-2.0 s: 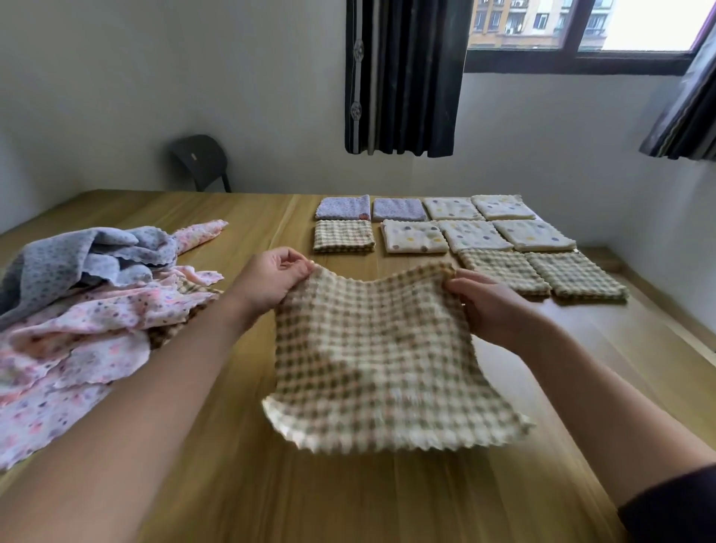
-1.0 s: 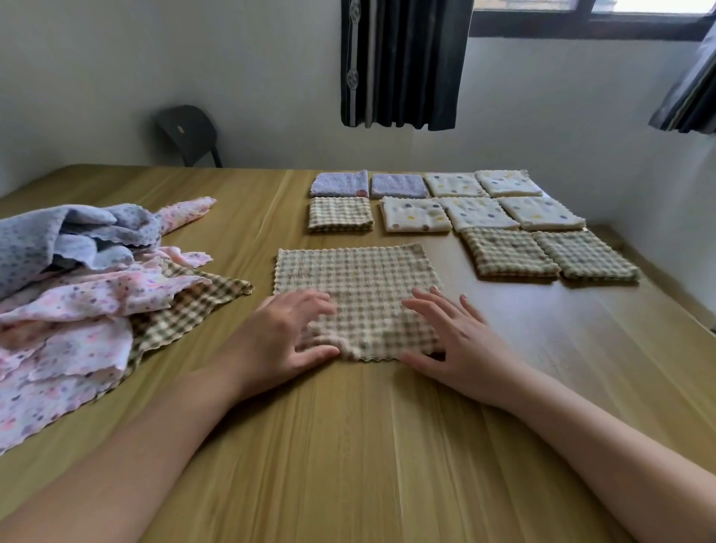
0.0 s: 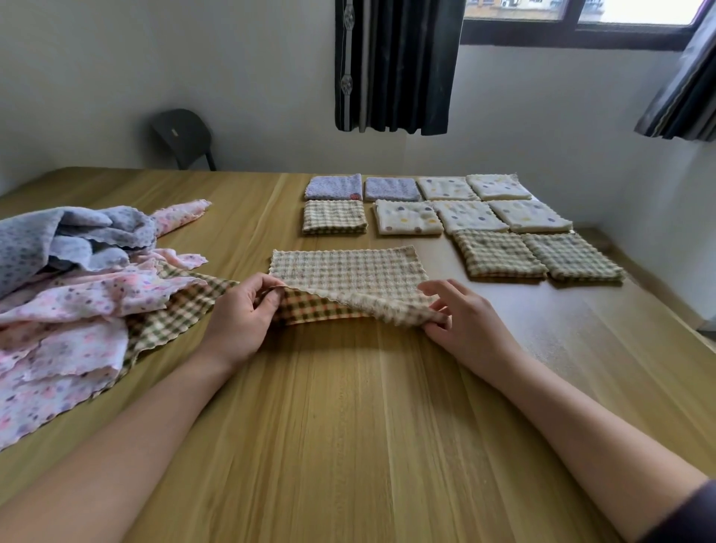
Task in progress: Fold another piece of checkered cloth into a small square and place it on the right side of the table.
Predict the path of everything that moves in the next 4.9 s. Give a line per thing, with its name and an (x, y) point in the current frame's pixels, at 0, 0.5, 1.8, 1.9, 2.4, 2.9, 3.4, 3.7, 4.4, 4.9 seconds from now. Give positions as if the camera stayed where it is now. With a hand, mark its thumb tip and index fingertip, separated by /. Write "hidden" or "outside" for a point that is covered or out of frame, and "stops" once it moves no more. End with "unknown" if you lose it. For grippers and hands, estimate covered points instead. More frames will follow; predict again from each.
green and beige checkered cloth: (350, 289) (350, 289) (350, 288) (348, 286) (348, 286) (345, 284) (358, 289) (347, 333) (362, 312) (367, 315)
left hand: (280, 288)/(286, 289) (282, 290)/(288, 289) (274, 257)/(278, 264) (276, 254)/(279, 264) (285, 248)/(276, 258) (323, 262)/(322, 256) (334, 285)/(312, 260) (323, 296)/(316, 300) (333, 320)/(332, 324) (327, 339)/(345, 309)
right hand: (429, 322)/(416, 291) (428, 296)/(424, 280) (421, 262)/(426, 279) (415, 258)/(417, 273) (414, 257)/(412, 262) (369, 271)/(371, 249) (391, 276)/(395, 256) (385, 309)/(375, 309) (379, 341)/(354, 317) (393, 322)/(370, 308)

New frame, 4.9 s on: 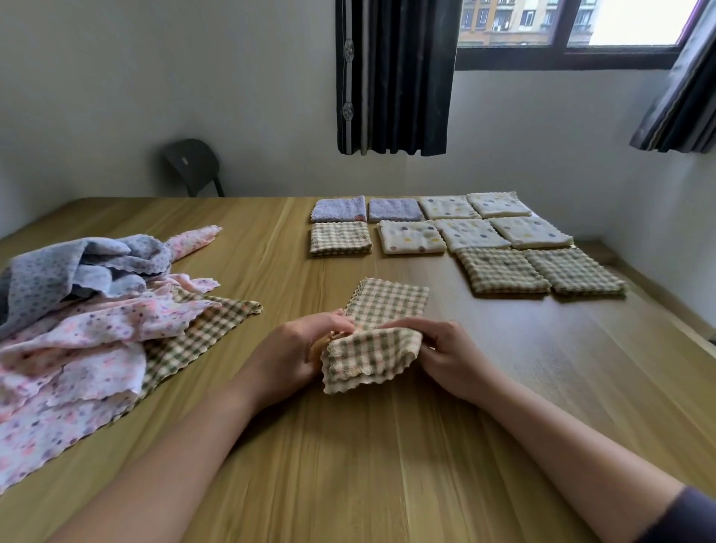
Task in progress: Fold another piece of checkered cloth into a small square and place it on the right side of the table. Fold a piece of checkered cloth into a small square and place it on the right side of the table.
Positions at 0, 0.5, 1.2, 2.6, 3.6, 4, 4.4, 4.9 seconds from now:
green and beige checkered cloth: (376, 334) (381, 311) (380, 316) (395, 297) (423, 268) stops
left hand: (338, 359)/(354, 328) (357, 294)/(349, 314) (344, 293)/(339, 298) (338, 315)/(334, 288) (337, 313)/(333, 286) (261, 310)/(259, 291) (203, 306)/(193, 291) (180, 307)/(186, 292)
right hand: (402, 340)/(379, 327) (406, 295)/(404, 315) (408, 296)/(416, 307) (376, 319)/(366, 300) (397, 278)/(397, 261) (397, 278)/(397, 260) (358, 280)/(355, 255) (207, 273)/(205, 269)

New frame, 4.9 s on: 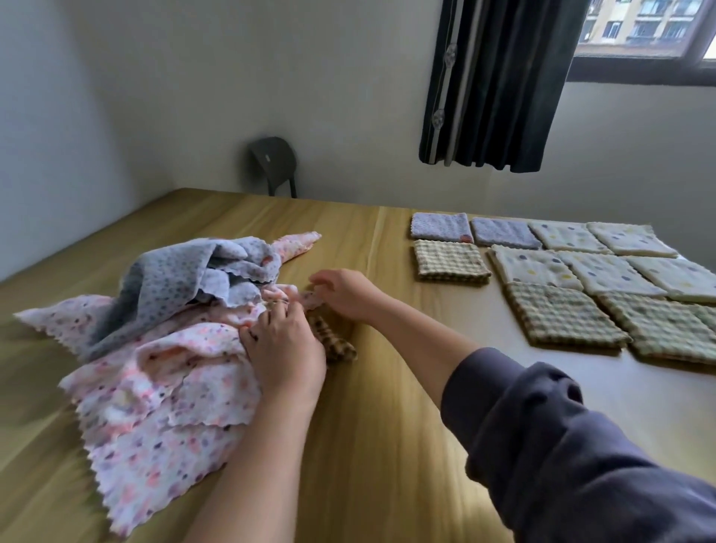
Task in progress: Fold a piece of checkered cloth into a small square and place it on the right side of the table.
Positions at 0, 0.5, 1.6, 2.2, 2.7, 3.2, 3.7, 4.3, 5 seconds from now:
green and beige checkered cloth: (331, 340) (329, 335) (370, 360) (424, 372) (442, 373) (486, 386) (484, 386) (535, 386) (535, 463)
pink floral cloth: (173, 392) (173, 392) (224, 382) (307, 386) (287, 379) (274, 368) (248, 361) (264, 370) (264, 370)
left hand: (293, 326)/(296, 308) (292, 320)/(288, 313) (296, 316)/(301, 309) (397, 357)/(396, 319) (330, 331)/(354, 300) (348, 323)/(343, 305) (344, 320)/(329, 311) (499, 361)/(512, 376) (510, 414)/(514, 399)
right hand: (317, 288)/(311, 281) (336, 322)/(340, 326) (496, 338)/(490, 342) (491, 383)/(467, 362) (554, 380)/(549, 382) (600, 375)/(601, 386) (587, 387)/(583, 403) (610, 328)/(614, 337) (572, 381)/(556, 356)

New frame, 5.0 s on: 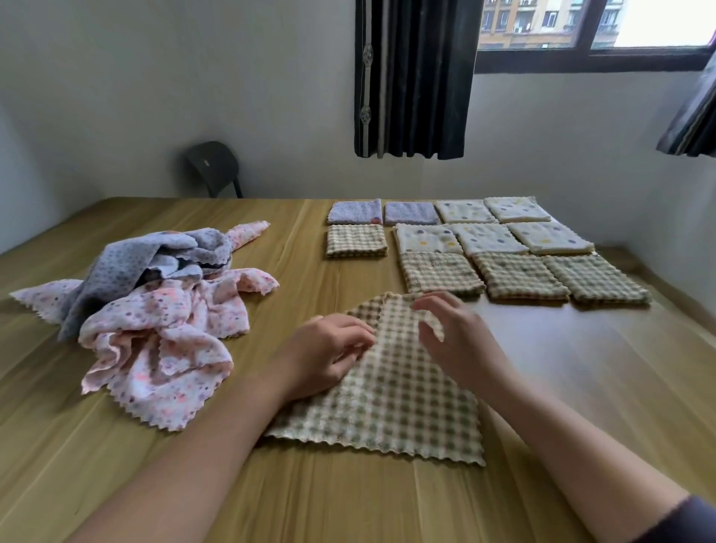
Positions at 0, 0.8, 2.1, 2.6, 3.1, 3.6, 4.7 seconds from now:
green and beige checkered cloth: (392, 386) (384, 370) (386, 359) (388, 344) (385, 339) (384, 339) (381, 398)
left hand: (365, 349)/(376, 339) (362, 433)/(348, 393) (327, 340)/(323, 351) (317, 312)/(319, 321) (310, 296)/(312, 306) (313, 302)/(311, 283) (361, 379)/(363, 360)
right hand: (418, 320)/(408, 302) (402, 435)/(413, 398) (446, 361)/(457, 380) (447, 314)/(461, 332) (446, 300)/(452, 313) (442, 300)/(446, 278) (410, 362)/(387, 361)

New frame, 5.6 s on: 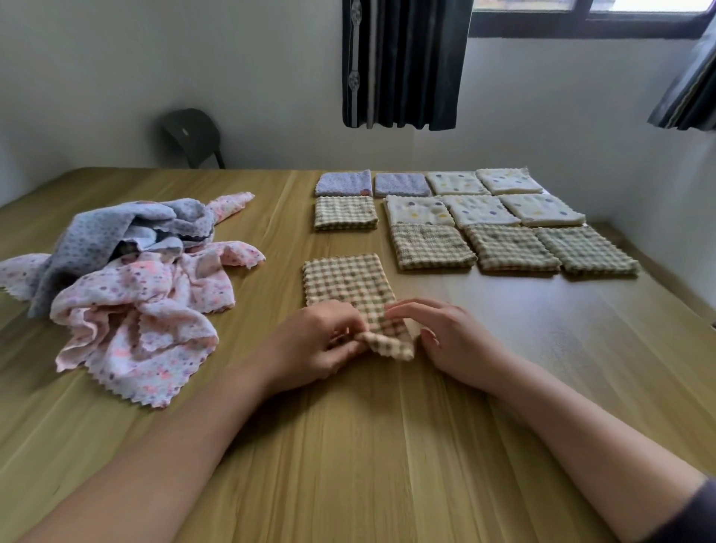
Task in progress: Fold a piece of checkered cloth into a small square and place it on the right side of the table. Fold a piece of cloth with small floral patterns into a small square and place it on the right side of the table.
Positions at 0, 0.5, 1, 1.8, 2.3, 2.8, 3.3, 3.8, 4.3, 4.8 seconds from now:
green and beige checkered cloth: (356, 300) (362, 303) (360, 285) (369, 284) (365, 284) (354, 281) (348, 263) (345, 248) stops
gray-lavender small-floral cloth: (87, 241) (87, 241) (87, 241) (87, 241) (87, 241) (87, 241) (87, 241) (87, 241) (82, 245) (171, 204)
left hand: (368, 340)/(363, 337) (338, 337)/(351, 312) (325, 271)/(330, 287) (338, 254)/(338, 248) (373, 287)/(357, 254) (341, 281)/(334, 255) (290, 270)/(274, 247) (288, 270)/(277, 252) (141, 234)/(121, 205) (161, 191)/(169, 187)
right hand: (426, 334)/(383, 313) (404, 319)/(395, 311) (392, 263)/(397, 286) (381, 254)/(390, 269) (410, 252)/(393, 253) (376, 282)/(361, 283) (349, 272)/(342, 252) (348, 254)/(340, 243) (278, 282)/(256, 267) (269, 280)/(261, 247)

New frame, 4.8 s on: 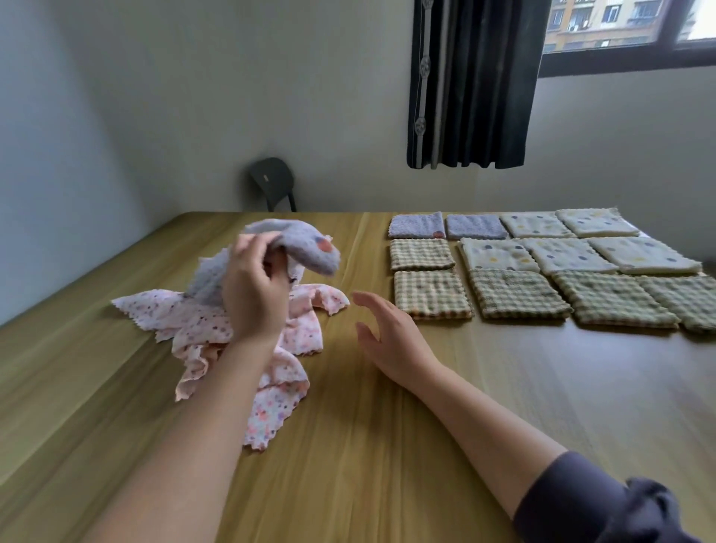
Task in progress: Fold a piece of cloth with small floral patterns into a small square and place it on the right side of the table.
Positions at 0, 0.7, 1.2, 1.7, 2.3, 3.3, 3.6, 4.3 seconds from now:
gray-lavender small-floral cloth: (274, 252) (480, 343) (472, 359) (478, 430) (465, 422) (489, 431) (486, 425) (482, 451)
left hand: (275, 244)/(279, 239) (439, 330)/(429, 319) (414, 313)/(421, 320) (452, 351)/(429, 340) (401, 342)/(402, 348) (452, 369)/(455, 352) (469, 413)/(457, 353) (425, 481)/(413, 466)
right hand: (358, 325)/(351, 293) (503, 327)/(494, 325) (514, 321)/(506, 319) (546, 338)/(540, 323) (482, 375)/(495, 340) (498, 397)/(473, 342) (495, 423)/(468, 367) outside/(531, 461)

